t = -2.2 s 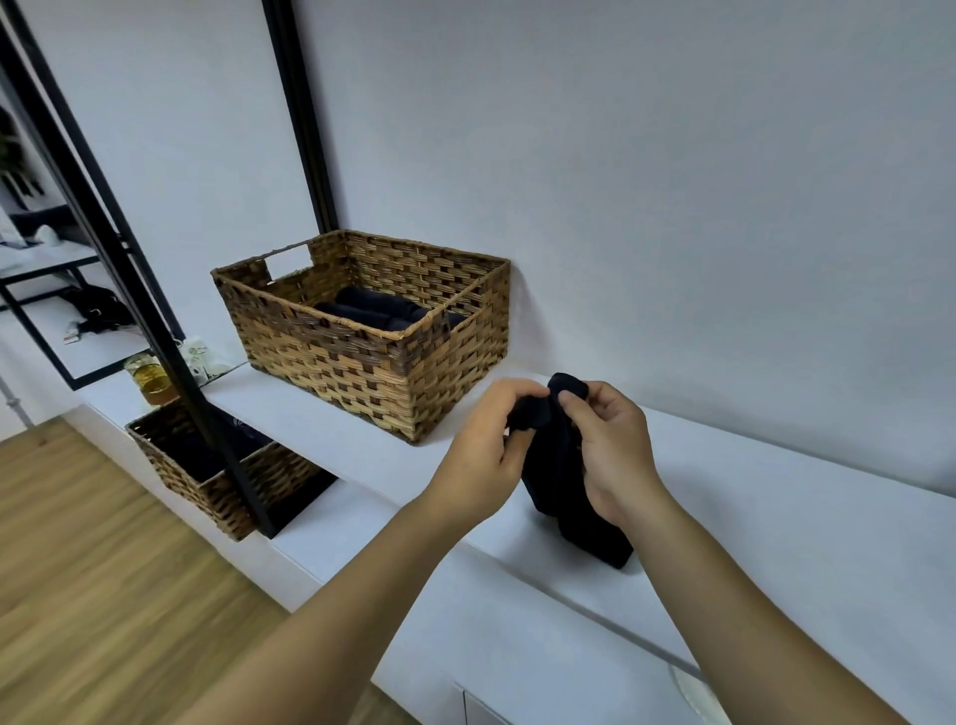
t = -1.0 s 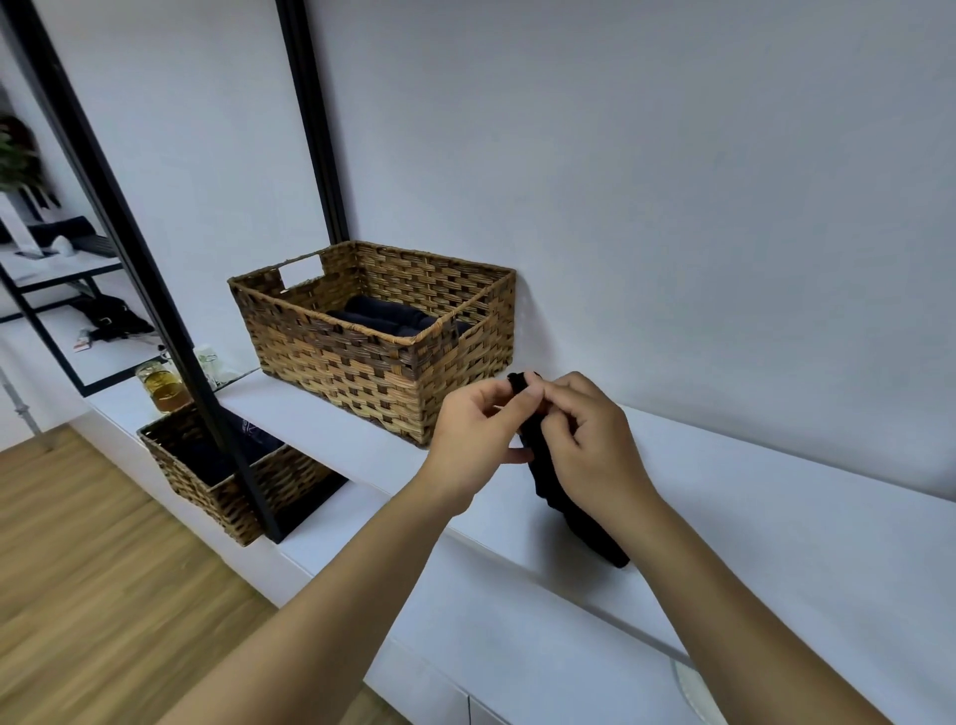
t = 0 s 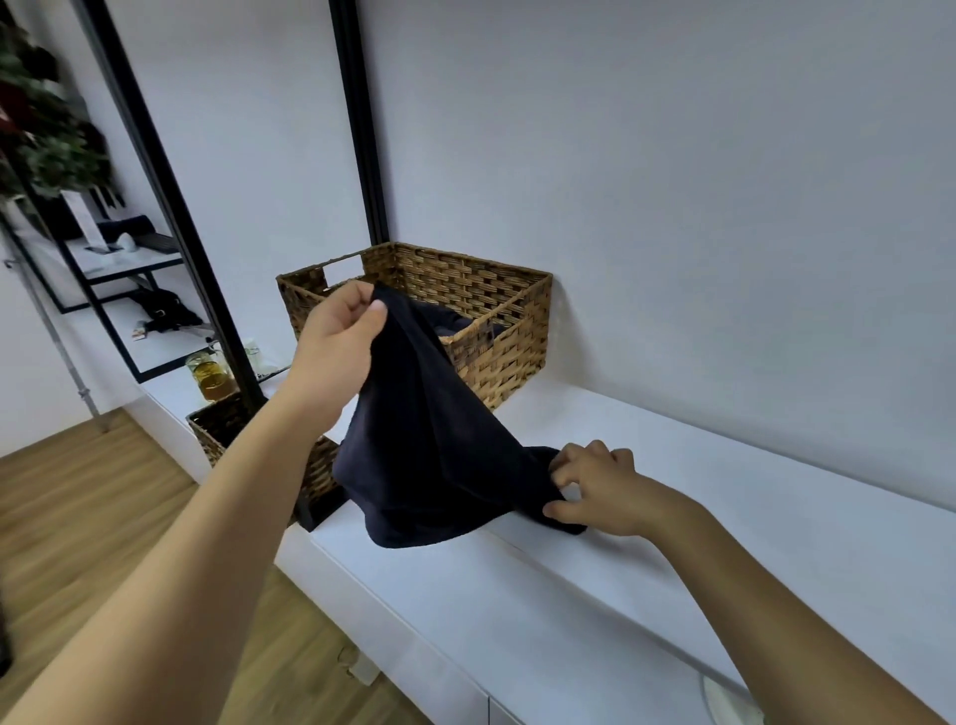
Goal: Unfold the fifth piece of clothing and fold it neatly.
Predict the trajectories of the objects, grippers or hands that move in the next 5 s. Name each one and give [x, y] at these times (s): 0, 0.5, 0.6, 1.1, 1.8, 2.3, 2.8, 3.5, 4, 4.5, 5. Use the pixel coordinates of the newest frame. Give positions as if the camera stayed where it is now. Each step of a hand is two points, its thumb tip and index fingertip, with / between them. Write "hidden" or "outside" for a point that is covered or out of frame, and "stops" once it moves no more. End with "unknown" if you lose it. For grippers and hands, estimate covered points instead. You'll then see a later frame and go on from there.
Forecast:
dark navy towel: [433, 441] [415, 433] [412, 436] [358, 445] [435, 354] [533, 335] [638, 307] [696, 304] [648, 477] [596, 434] [586, 448]
left hand: [384, 302]/[400, 314] [269, 332]/[288, 342] [252, 329]/[272, 335] [197, 307]/[218, 311] [251, 195]/[255, 200] [370, 172]/[375, 174] [439, 145]/[431, 143] [515, 256]/[520, 258] [495, 509]/[504, 508] [527, 492]/[538, 491] [520, 486]/[519, 472]
right hand: [547, 510]/[565, 515] [566, 359]/[558, 386] [550, 362]/[560, 402] [506, 447]/[521, 458] [616, 259]/[639, 257] [768, 219]/[765, 230] [944, 141]/[922, 148] [887, 299]/[883, 322] [825, 571]/[832, 558] [572, 473]/[574, 466] [536, 481]/[531, 475]

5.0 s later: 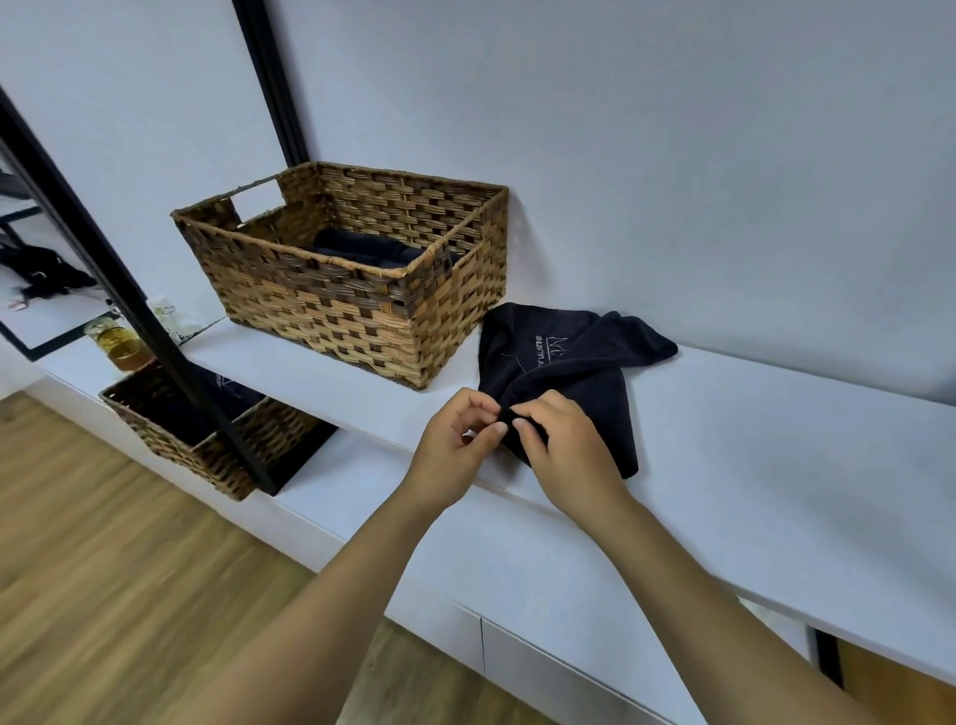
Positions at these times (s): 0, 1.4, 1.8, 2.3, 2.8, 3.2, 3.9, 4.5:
dark navy towel: [568, 377] [588, 370] [584, 373] [569, 379] [530, 309] [579, 225] [590, 300] [567, 387]
left hand: [502, 425]/[500, 411] [519, 334]/[530, 329] [514, 342]/[531, 334] [476, 314]/[487, 310] [446, 57]/[449, 56] outside [480, 78]/[474, 76] [497, 452]/[497, 450]
right hand: [518, 418]/[511, 412] [678, 441]/[631, 414] [573, 477]/[584, 453] [598, 423]/[612, 435] [663, 111]/[672, 129] [690, 1]/outside [684, 65]/[674, 96] [665, 480]/[651, 466]

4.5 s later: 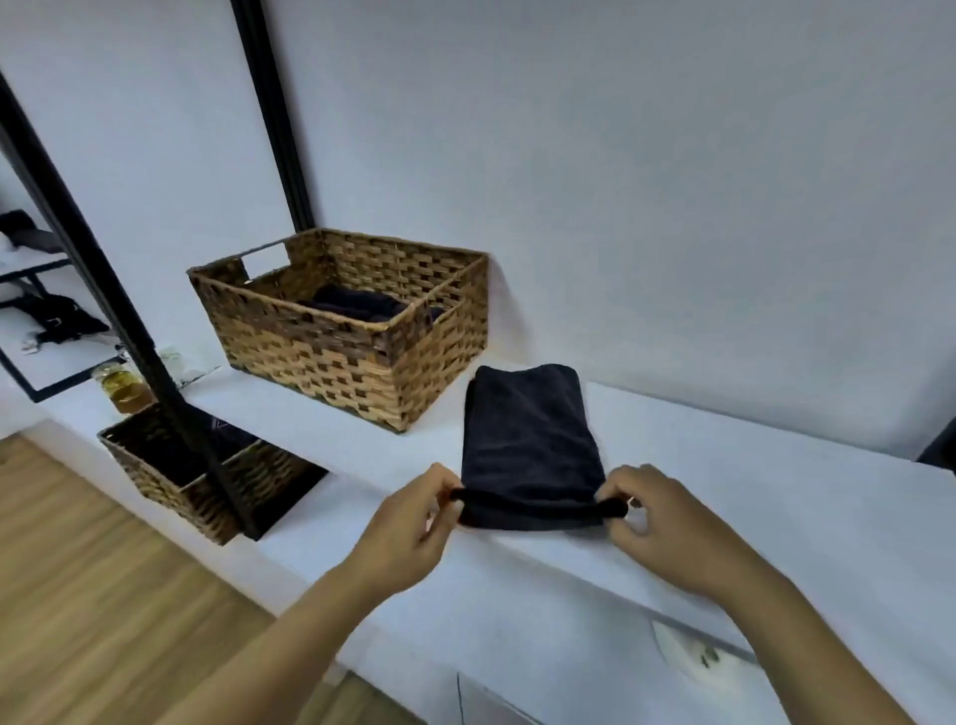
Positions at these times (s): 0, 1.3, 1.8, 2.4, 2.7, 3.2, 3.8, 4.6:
dark navy towel: [529, 445] [533, 473] [531, 469] [533, 469] [532, 465] [537, 457] [529, 453] [526, 453]
left hand: [463, 505]/[464, 503] [492, 509]/[481, 532] [552, 559]/[563, 547] [521, 553]/[524, 525] [500, 538]/[504, 516] [497, 490]/[514, 492] [534, 504]/[525, 497] [534, 513]/[530, 485]
right hand: [617, 535]/[604, 521] [575, 524]/[588, 535] [569, 521]/[601, 535] [579, 562]/[593, 530] [588, 547]/[595, 534] [578, 490]/[602, 502] [571, 524]/[575, 493] [578, 475]/[580, 479]

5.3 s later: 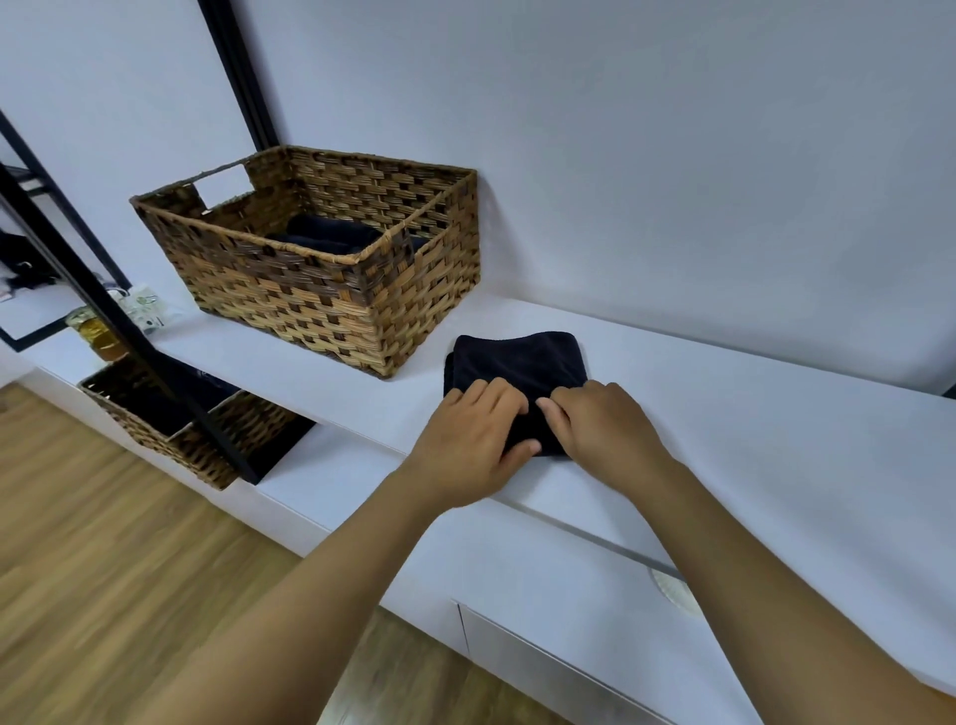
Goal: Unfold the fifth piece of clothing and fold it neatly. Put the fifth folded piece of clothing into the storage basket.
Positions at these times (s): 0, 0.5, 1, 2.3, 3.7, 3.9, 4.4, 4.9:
dark navy towel: [523, 383] [521, 394] [535, 391] [526, 409] [520, 317] [529, 259] [452, 197] [385, 172]
left hand: [533, 441]/[518, 418] [525, 426]/[520, 412] [525, 380]/[506, 403] [494, 431]/[494, 381] [537, 312]/[503, 310] [543, 275]/[507, 240] [399, 193]/[426, 110] [302, 172]/[316, 131]
right hand: [546, 395]/[569, 425] [539, 445]/[556, 416] [556, 391]/[571, 408] [524, 398]/[556, 421] [524, 299]/[535, 276] [531, 240]/[536, 206] [425, 201]/[407, 121] [333, 160]/[338, 121]

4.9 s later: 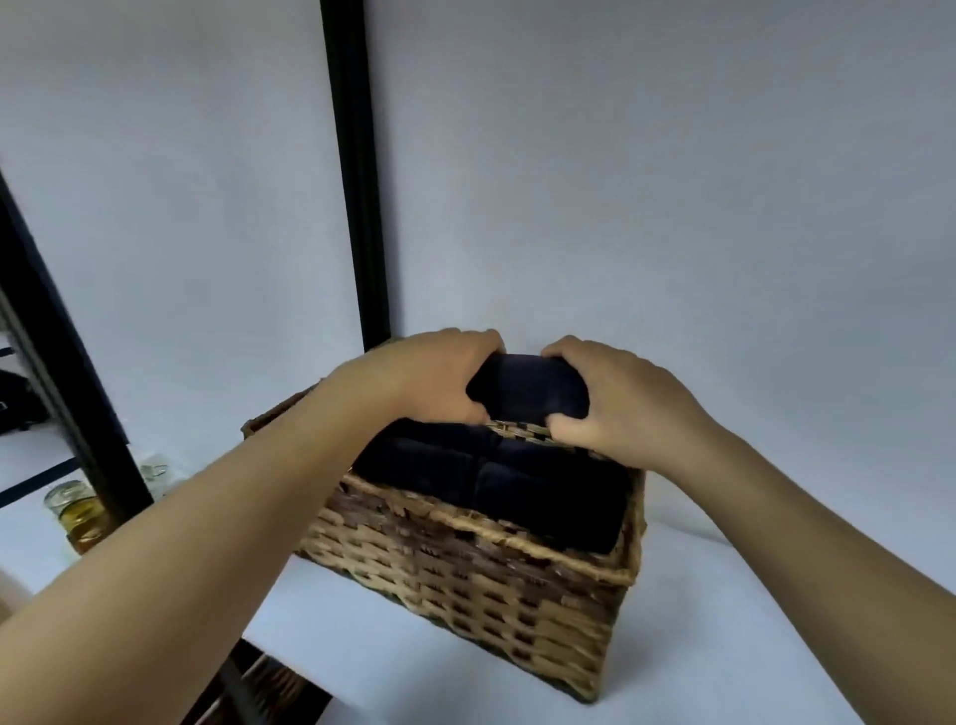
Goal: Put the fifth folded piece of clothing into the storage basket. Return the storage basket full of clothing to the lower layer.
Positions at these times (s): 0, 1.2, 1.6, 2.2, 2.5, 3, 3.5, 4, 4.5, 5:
dark navy towel: [526, 387] [500, 449] [503, 446] [503, 450] [503, 450] [503, 450] [548, 538] [562, 654] outside outside
wicker storage basket: [463, 508] [463, 508] [463, 508] [463, 508] [463, 508] [474, 530] outside outside outside outside
left hand: [485, 418]/[495, 367] [442, 452]/[459, 423] [452, 435]/[471, 414] [455, 399]/[460, 379] [396, 362]/[380, 346] [314, 434]/[326, 432] [207, 673]/[304, 570] outside outside outside
right hand: [543, 417]/[542, 368] [481, 465]/[513, 437] [485, 451]/[504, 432] [492, 419]/[520, 395] [541, 411]/[575, 375] [683, 559]/[644, 544] outside unknown

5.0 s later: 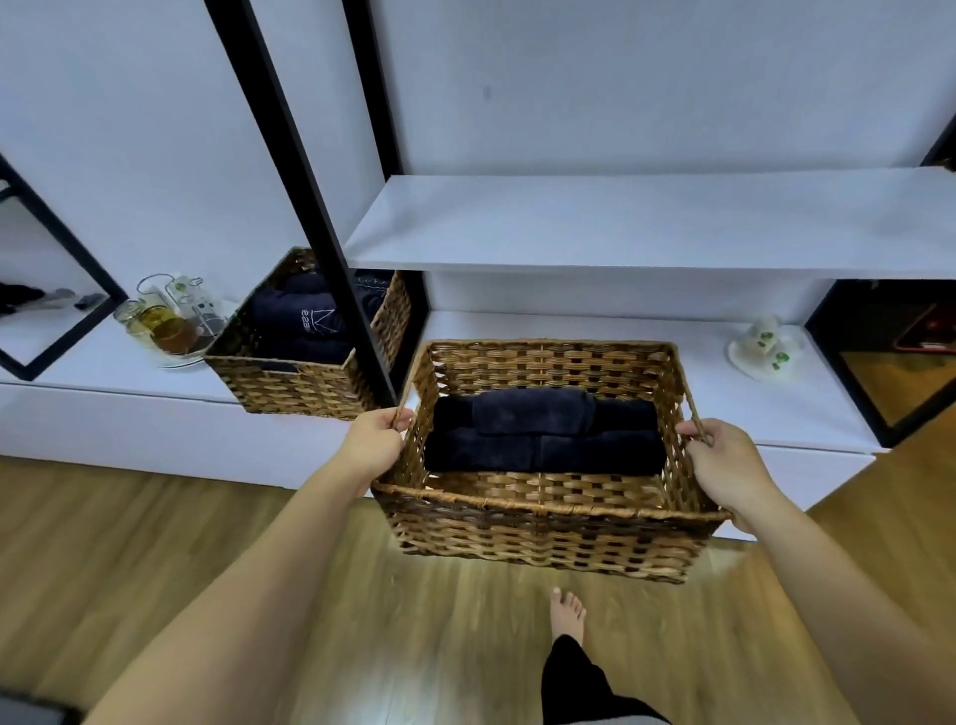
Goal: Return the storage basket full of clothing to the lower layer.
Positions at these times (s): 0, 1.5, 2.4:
dark navy towel: [532, 411] [533, 368] hidden
wicker storage basket: [547, 460] [541, 368] [539, 342]
left hand: [390, 445]/[414, 418] [441, 383]/[451, 397] [466, 346]/[469, 346]
right hand: [698, 443]/[675, 430] [634, 398]/[630, 407] [606, 343]/[600, 343]

